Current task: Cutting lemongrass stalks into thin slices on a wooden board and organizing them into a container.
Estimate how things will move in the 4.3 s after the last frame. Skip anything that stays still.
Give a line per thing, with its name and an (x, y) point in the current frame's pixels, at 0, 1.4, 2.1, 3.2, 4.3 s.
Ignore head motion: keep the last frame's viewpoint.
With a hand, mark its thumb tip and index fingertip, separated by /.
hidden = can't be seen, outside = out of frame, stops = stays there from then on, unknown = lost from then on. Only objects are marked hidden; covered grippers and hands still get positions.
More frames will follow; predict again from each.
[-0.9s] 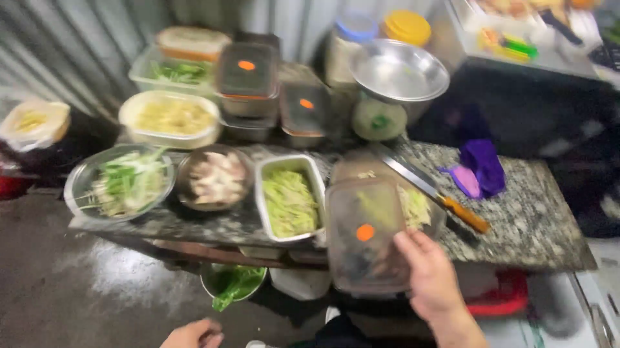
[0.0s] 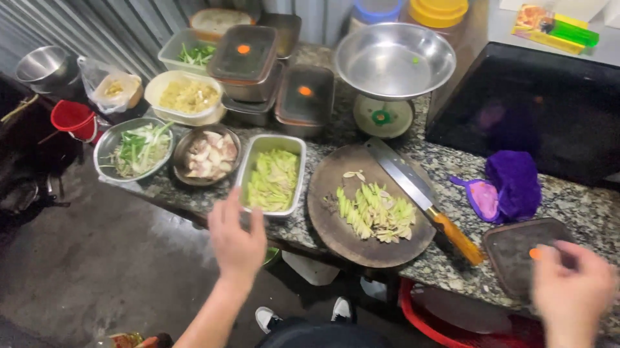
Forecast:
knife with wooden handle: (422, 200) (388, 264) (334, 230) (443, 229) (431, 257)
pile of sliced lemongrass: (376, 213) (394, 204) (319, 161) (268, 179) (268, 179)
left hand: (255, 208)/(239, 188) (401, 207)/(394, 190) (324, 167)/(315, 150) (365, 195)/(359, 176) (385, 238)/(372, 198)
right hand: (548, 250)/(558, 246) (389, 287)/(382, 283) (329, 260)/(328, 263) (441, 274)/(455, 249) (443, 288)/(423, 276)

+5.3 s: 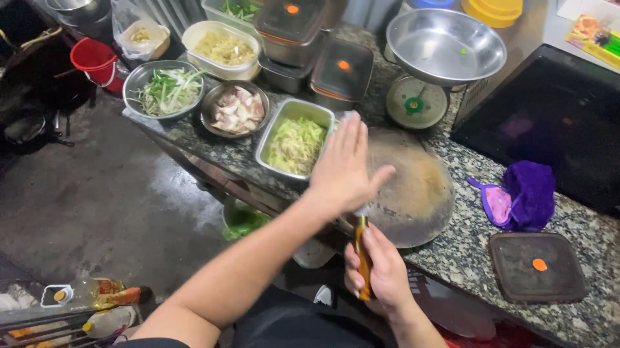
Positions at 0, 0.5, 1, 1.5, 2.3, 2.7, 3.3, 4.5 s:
knife with wooden handle: (361, 213) (347, 188) (418, 196) (420, 202) (412, 192) (362, 198) (362, 184) (406, 199)
left hand: (396, 167)/(364, 120) (359, 195)/(355, 145) (377, 213)/(372, 179) (325, 214)/(345, 203) (349, 195)/(365, 158) (310, 197)/(332, 137) (350, 249)/(378, 186) (300, 148)/(300, 139)
right hand: (364, 230)/(354, 234) (355, 207)/(343, 206) (420, 229)/(431, 214) (494, 281)/(527, 263) (425, 245)/(431, 218) (398, 246)/(395, 213) (391, 222)/(373, 229) (500, 304)/(540, 300)

